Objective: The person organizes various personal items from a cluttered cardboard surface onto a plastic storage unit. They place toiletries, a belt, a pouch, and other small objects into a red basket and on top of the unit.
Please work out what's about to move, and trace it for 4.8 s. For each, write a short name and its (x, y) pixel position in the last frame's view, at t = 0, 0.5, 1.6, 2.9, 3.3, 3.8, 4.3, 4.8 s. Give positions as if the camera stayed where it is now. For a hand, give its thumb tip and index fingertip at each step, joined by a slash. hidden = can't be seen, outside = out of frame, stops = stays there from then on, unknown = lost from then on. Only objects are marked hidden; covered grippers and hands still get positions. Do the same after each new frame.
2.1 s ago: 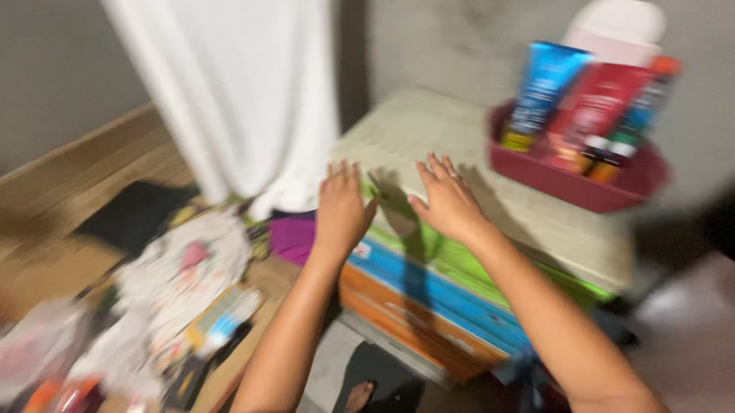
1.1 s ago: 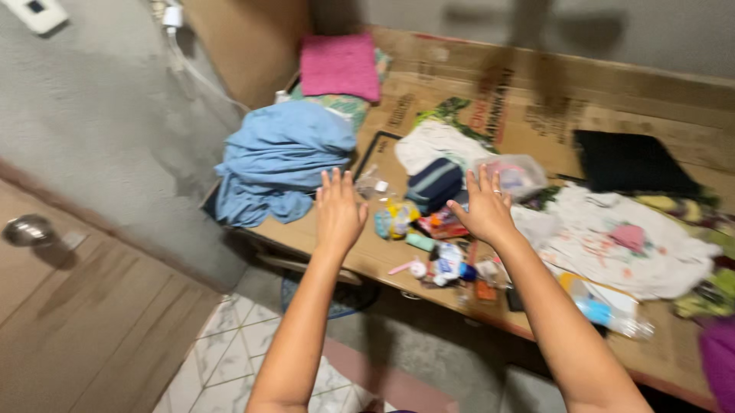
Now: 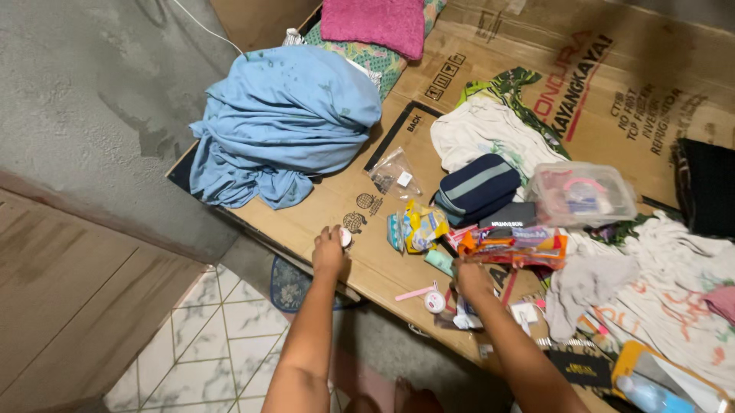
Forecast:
small white-lidded jar: (343, 237) (375, 247) hidden hidden hidden hidden hidden hidden
small white jar with pink label: (435, 302) (435, 302) (440, 287) hidden hidden hidden hidden hidden
left hand: (346, 256)/(338, 228) (381, 255)/(371, 236) (436, 298)/(437, 274) unknown
right hand: (454, 281)/(455, 265) (459, 278)/(459, 267) (462, 283)/(472, 260) unknown

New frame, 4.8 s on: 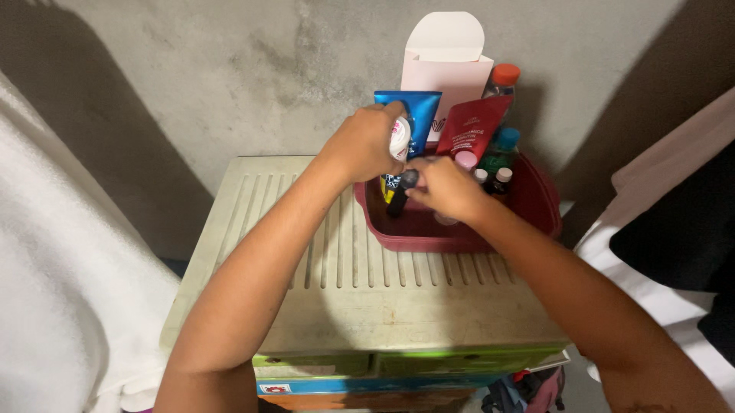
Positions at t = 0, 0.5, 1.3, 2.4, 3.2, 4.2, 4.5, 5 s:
small white-lidded jar: hidden hidden (407, 190) (396, 214) hidden (424, 242) (424, 242) hidden
small white jar with pink label: (400, 138) (402, 147) (415, 204) (408, 202) (419, 203) (417, 210) (412, 233) hidden
slim black cosmetic bottle: (402, 193) (423, 185) (430, 175) (430, 175) (430, 175) (430, 175) (430, 175) hidden
left hand: (397, 172)/(400, 121) (400, 179)/(402, 132) (416, 217)/(403, 168) (379, 211)/(380, 206) (409, 216)/(411, 193) (392, 220)/(387, 205) (332, 217)/(313, 190) outside
right hand: (409, 193)/(411, 173) (432, 181)/(442, 165) (406, 224)/(412, 172) (413, 217)/(416, 195) (429, 211)/(428, 198) (428, 211)/(425, 201) (411, 213)/(408, 177) outside

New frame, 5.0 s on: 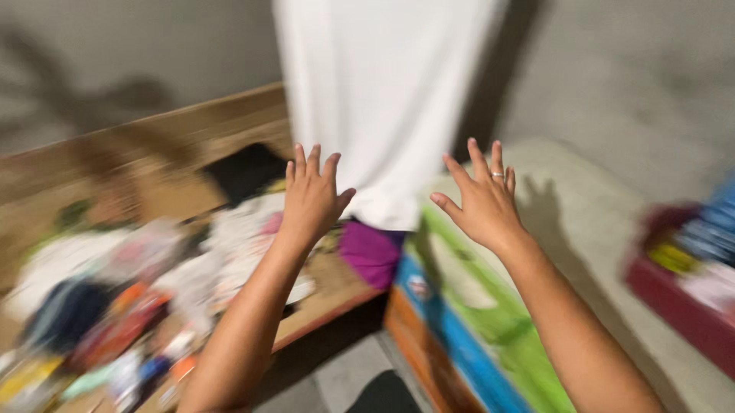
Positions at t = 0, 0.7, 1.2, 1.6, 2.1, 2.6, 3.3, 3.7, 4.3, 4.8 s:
mint green tube: (87, 382) (87, 382) (87, 382) (85, 401) (127, 387) (106, 366) (165, 382) (153, 381) (109, 318) (260, 256)
roll-on deodorant with blue cap: (153, 369) (153, 369) (153, 369) (153, 369) (153, 369) (153, 369) hidden hidden hidden (288, 303)
clear bag of cotton buds: hidden hidden outside outside outside (50, 393) (116, 387) (103, 396) (83, 332) (229, 257)
yellow plastic packet: (29, 381) (29, 381) (29, 381) (29, 381) (29, 381) (29, 397) (43, 401) (32, 405) outside (194, 227)
left hand: (352, 192)/(335, 153) outside outside outside (90, 411)/(71, 409) (17, 406)/outside (90, 392)/(81, 395) (68, 404)/outside (43, 335)/(34, 339) (201, 251)/(197, 236)
right hand: (433, 197)/(447, 157) (63, 371)/(48, 329) (61, 381)/(29, 361) (99, 395)/(79, 387) (144, 385)/(129, 375) (115, 372)/(101, 355) (171, 389)/(169, 371) (163, 382)/(151, 367) (122, 329)/(113, 303) (250, 285)/(274, 252)

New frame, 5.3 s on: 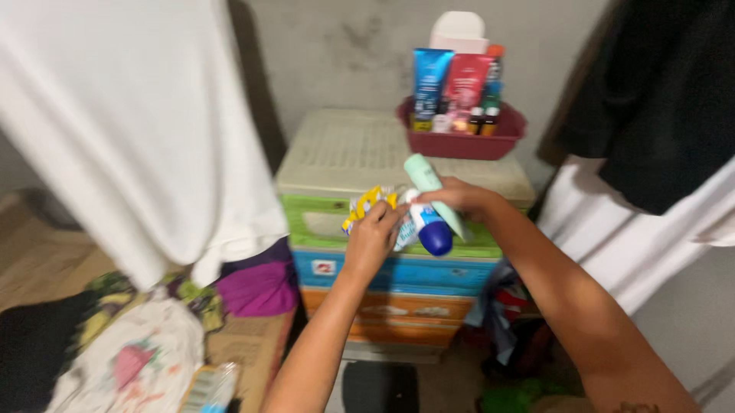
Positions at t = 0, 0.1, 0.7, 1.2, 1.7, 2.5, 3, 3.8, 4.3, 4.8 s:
mint green tube: (432, 190) (449, 173) (436, 106) (429, 125) (426, 116) (430, 63) stops
roll-on deodorant with blue cap: (428, 225) (441, 206) (423, 117) (398, 90) (401, 96) (424, 71) (422, 105) hidden hidden hidden
clear bag of cotton buds: (403, 232) (422, 214) (421, 123) (404, 98) (408, 97) (413, 85) (408, 74) (469, 63) (482, 105) (480, 60)
yellow plastic packet: (369, 206) (386, 190) (386, 120) (393, 132) (394, 136) (395, 127) (382, 107) (436, 107) (448, 104) (457, 112)
left hand: (402, 224)/(407, 210) (423, 209)/(429, 192) (415, 129)/(420, 103) (404, 105)/(394, 86) (406, 109)/(396, 91) (409, 98)/(398, 80) (396, 91)/(387, 77) (444, 95)/(440, 64) (444, 81)/(446, 77) (449, 86)/(454, 79)
right hand: (418, 201)/(418, 197) (435, 183)/(433, 189) (431, 112)/(424, 112) (427, 116)/(430, 119) (424, 104)/(419, 104) (423, 82)/(417, 69) (423, 115)/(414, 105) (476, 83)/(471, 69) (485, 124)/(484, 119) (472, 126)/(480, 69)

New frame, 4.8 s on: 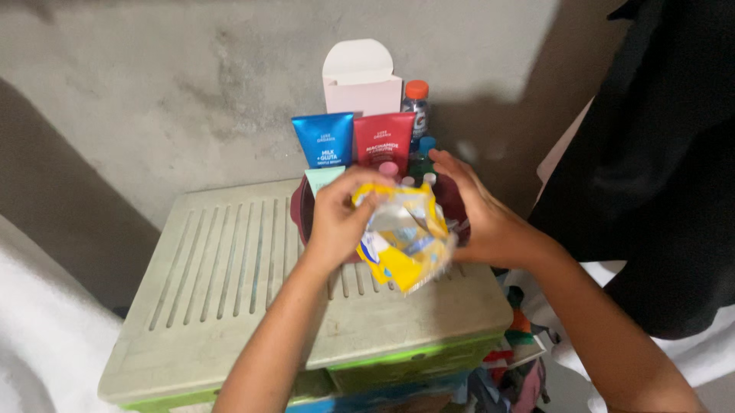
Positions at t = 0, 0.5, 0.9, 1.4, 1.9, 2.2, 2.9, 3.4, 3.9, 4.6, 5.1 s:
yellow plastic packet: (403, 235) (404, 244) (405, 203) (338, 246) (183, 293) (180, 298) (355, 251) (352, 266) (358, 270) outside hidden
small white tube: hidden hidden hidden (346, 262) (427, 198) (424, 226) (416, 231) (431, 230) (427, 229) (451, 331) hidden
left hand: (382, 194)/(389, 183) (405, 203)/(407, 192) (405, 223)/(364, 161) (285, 253)/(297, 254) (132, 304)/(132, 333) (141, 321)/(130, 338) (321, 244)/(311, 258) (316, 256)/(303, 270) (321, 258)/(306, 273) (193, 401)/(206, 373) unknown
right hand: (434, 261)/(438, 157) (435, 249)/(409, 235) (398, 247)/(391, 220) (357, 268)/(343, 245) (436, 203)/(430, 189) (434, 230)/(432, 219) (430, 245)/(424, 226) (435, 234)/(427, 232) (444, 235)/(427, 229) outside/(228, 378) outside

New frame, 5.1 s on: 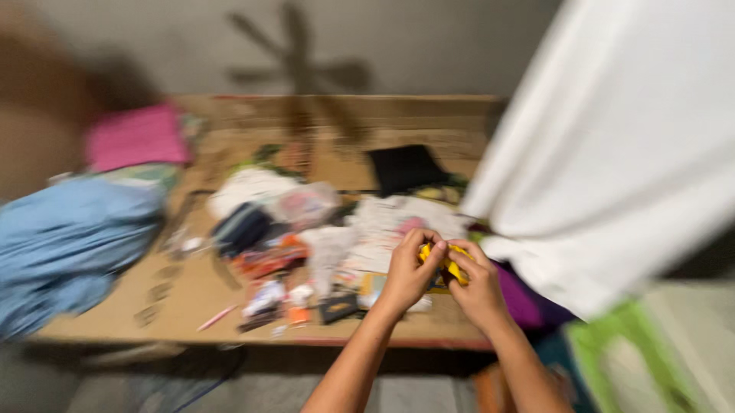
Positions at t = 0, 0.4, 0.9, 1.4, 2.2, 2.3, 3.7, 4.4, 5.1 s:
yellow plastic packet: (446, 259) (281, 248) (297, 271) (298, 254) stops
clear pouch with orange trim: (271, 258) (271, 258) (271, 258) (271, 258) (280, 271) (282, 272) (265, 261) (265, 272) (265, 272)
small orange stick-shaped item: hidden hidden hidden hidden hidden hidden hidden (336, 234) (361, 227)
flat black box with gold lettering: (338, 307) (338, 307) (338, 307) (338, 307) (338, 307) (338, 307) (338, 307) (342, 318) (355, 267)
left hand: (441, 246)/(436, 245) (234, 261)/(234, 260) (232, 287)/(229, 285) (239, 302)/(236, 300) (264, 297)/(255, 283) (262, 299)/(257, 287) (264, 280)/(261, 275) (340, 337)/(336, 309) (348, 286)/(349, 261)
right hand: (452, 276)/(445, 249) (309, 254)/(297, 235) (309, 270)/(303, 263) (313, 269)/(310, 253) (266, 280)/(261, 279) (266, 280)/(261, 277) (278, 245)/(274, 238) (342, 240)/(341, 231) (372, 231)/(366, 224)

